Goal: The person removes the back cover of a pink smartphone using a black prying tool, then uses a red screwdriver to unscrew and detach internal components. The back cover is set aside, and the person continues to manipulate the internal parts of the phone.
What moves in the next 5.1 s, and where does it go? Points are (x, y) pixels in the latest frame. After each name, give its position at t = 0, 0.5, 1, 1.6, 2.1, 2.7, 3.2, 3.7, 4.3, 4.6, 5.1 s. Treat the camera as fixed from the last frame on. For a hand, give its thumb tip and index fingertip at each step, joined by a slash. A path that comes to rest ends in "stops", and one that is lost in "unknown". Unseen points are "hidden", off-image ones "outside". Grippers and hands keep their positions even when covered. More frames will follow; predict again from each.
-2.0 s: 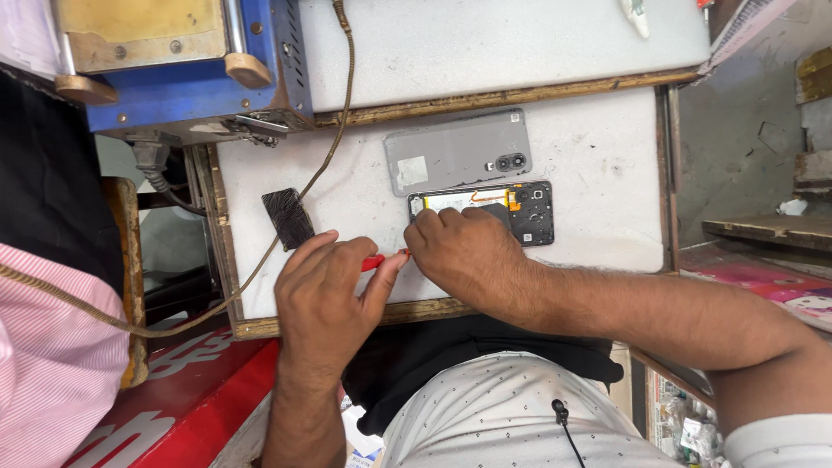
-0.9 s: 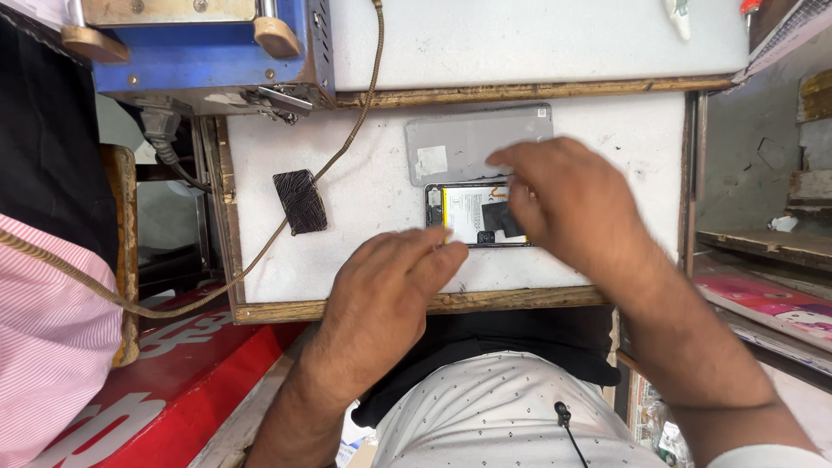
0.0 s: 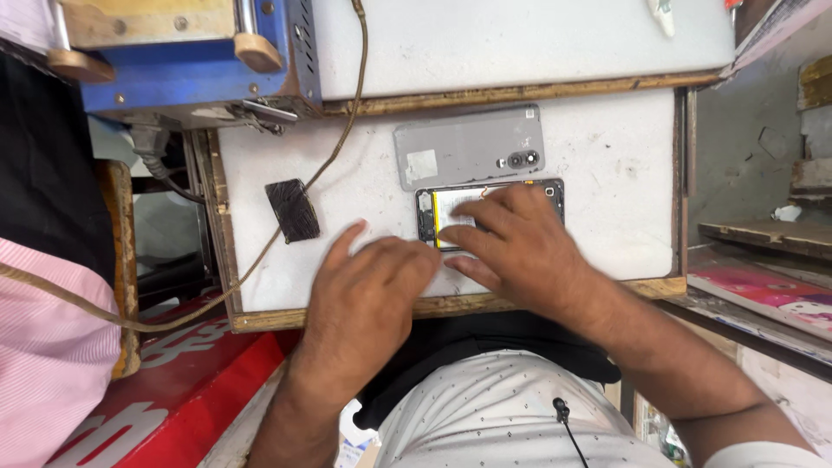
red screwdriver: hidden hidden (401, 255) (348, 265) (341, 266) (327, 266) (364, 258) (400, 258) (423, 263) (436, 266) (436, 249)
left hand: (413, 268)/(433, 251) (418, 269)/(436, 250) (426, 247)/(399, 234) (377, 252)/(344, 247) (370, 253)/(337, 250) (359, 252)/(324, 249) (387, 250)/(360, 238) (417, 254)/(398, 240) (428, 274)/(448, 262) (440, 275)/(464, 257) (430, 273)/(449, 255)
right hand: (449, 268)/(448, 234) (439, 263)/(436, 236) (441, 260)/(434, 235) (436, 265)/(437, 258) (432, 260)/(436, 256) (439, 262)/(439, 259) (454, 153)/(464, 143) (525, 179)/(509, 171) (461, 251)/(454, 241) (460, 256)/(445, 230) (457, 252)/(450, 233)

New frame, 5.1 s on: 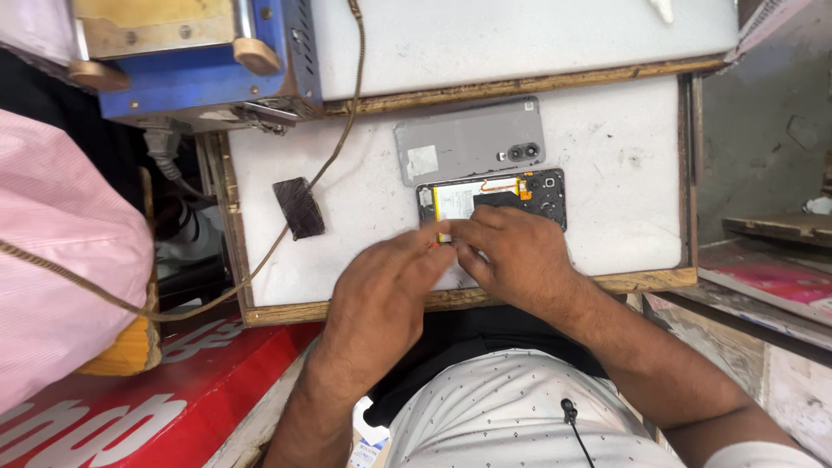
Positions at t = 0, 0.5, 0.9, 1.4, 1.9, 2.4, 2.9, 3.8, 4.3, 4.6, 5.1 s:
red screwdriver: (434, 244) (416, 242) (435, 264) (365, 251) (358, 264) (351, 259) (357, 245) (405, 254) (395, 249) (497, 228) (507, 215)
left hand: (429, 268)/(447, 250) (442, 244)/(416, 223) (430, 281)/(456, 261) (392, 241)/(360, 237) (386, 252)/(356, 246) (379, 247)/(351, 243) (375, 238)/(349, 218) (423, 243)/(416, 219) (409, 246)/(420, 218) (510, 230)/(493, 203) (516, 221)/(509, 194)
right hand: (460, 249)/(452, 230) (456, 252)/(447, 230) (460, 259)/(455, 241) (453, 265)/(437, 245) (451, 257)/(447, 248) (448, 257)/(441, 243) (461, 161)/(462, 139) (578, 208)/(567, 173) (556, 214)/(559, 185) (567, 211)/(565, 191) (569, 210)/(563, 194)

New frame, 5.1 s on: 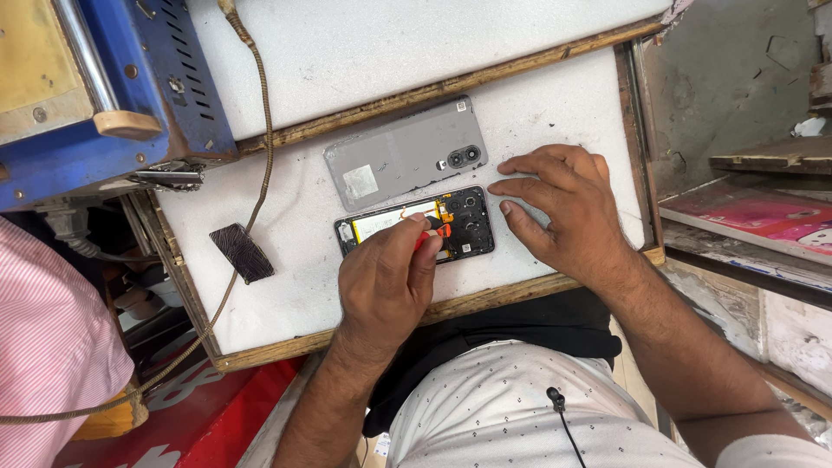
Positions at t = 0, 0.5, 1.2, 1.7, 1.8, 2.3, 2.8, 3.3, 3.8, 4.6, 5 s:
red screwdriver: (424, 238) (463, 227) (452, 230) (444, 232) (438, 235) (408, 250) (379, 264) (370, 275) (374, 274) (413, 279) (457, 284)
left hand: (439, 239)/(416, 218) (462, 243)/(467, 214) (437, 251)/(454, 225) (451, 241)/(436, 217) (432, 260)/(453, 237) (441, 270)/(456, 250) (414, 257)/(372, 250) (403, 266)/(366, 261) (405, 266)/(370, 259) (437, 274)/(411, 259) (479, 294)/(480, 277)
right hand: (505, 207)/(495, 192) (505, 208)/(497, 192) (504, 208)/(494, 194) (471, 253)/(463, 225) (468, 252)/(461, 221) (459, 247)/(452, 216) (457, 246)/(453, 227) (463, 254)/(460, 244) (457, 244)/(454, 231) (455, 164)/(448, 151) (493, 239)/(480, 228)

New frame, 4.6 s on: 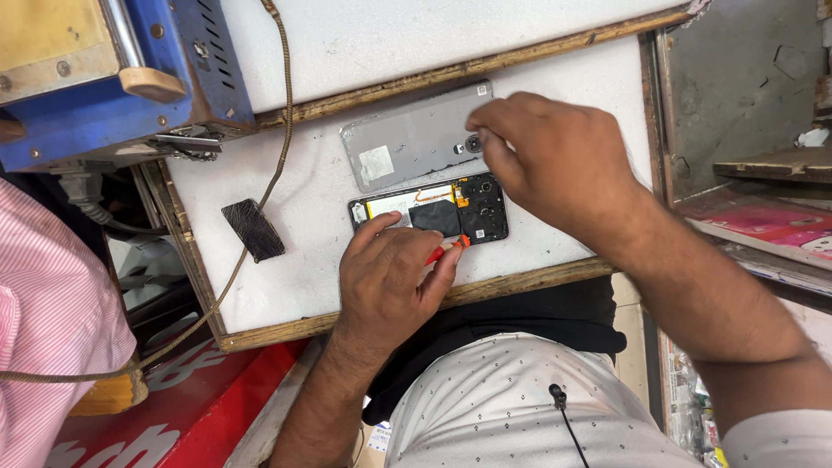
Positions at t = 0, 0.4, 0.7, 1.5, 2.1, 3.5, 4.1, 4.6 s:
red screwdriver: (437, 254) (482, 260) hidden hidden hidden (369, 247) (479, 210) hidden
left hand: (459, 250)/(437, 232) (503, 271)/(506, 253) (487, 263)/(489, 249) (469, 250)/(468, 226) (475, 248)/(462, 214) (393, 243)/(359, 227) (496, 209)/(481, 176) (510, 230)/(537, 207)
right hand: (485, 138)/(479, 125) (515, 220)/(502, 209) (502, 241)/(490, 222) (502, 225)/(489, 209) (495, 238)/(489, 220) (447, 129)/(457, 114) (540, 186)/(535, 176) (522, 215)/(530, 202)

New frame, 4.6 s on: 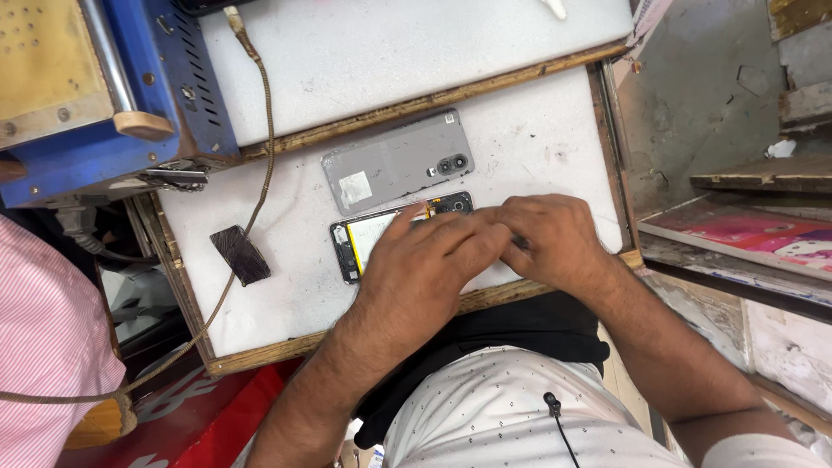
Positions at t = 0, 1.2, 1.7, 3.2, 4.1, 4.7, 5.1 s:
red screwdriver: hidden hidden (427, 231) (449, 264) (460, 263) (482, 277) hidden
left hand: (474, 251)/(496, 229) (477, 239)/(462, 212) (453, 235)/(425, 218) (456, 271)/(446, 250) (458, 267)/(453, 248) (495, 293)/(509, 276) (485, 260)/(466, 235)
right hand: (490, 236)/(496, 223) (484, 244)/(494, 231) (473, 240)/(471, 225) (497, 166)/(487, 167) (508, 217)/(498, 224) (510, 216)/(498, 222) (502, 230)/(490, 230)

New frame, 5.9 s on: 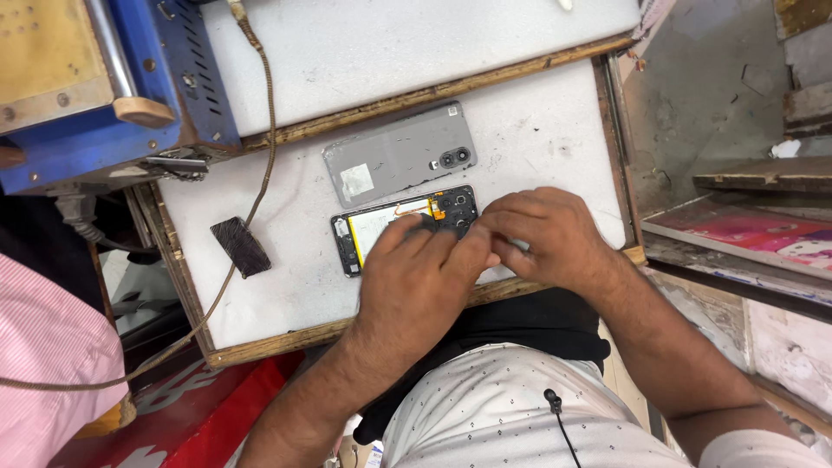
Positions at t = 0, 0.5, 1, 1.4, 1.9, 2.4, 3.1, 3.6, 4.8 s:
red screwdriver: hidden hidden (429, 255) (389, 266) (378, 271) (375, 275) (371, 274) (368, 276) (362, 271)
left hand: (489, 255)/(477, 237) (490, 258)/(476, 244) (459, 259)/(429, 238) (421, 265)/(387, 251) (412, 274)/(377, 255) (408, 274)/(374, 257) (405, 273)/(372, 258) (398, 272)/(368, 262) (394, 268)/(363, 255)
right hand: (499, 238)/(483, 223) (493, 257)/(485, 234) (480, 260)/(481, 243) (489, 262)/(487, 247) (493, 261)/(487, 245) (486, 257)/(483, 248) (483, 261)/(480, 253) (493, 261)/(493, 258) (489, 260)/(490, 262)

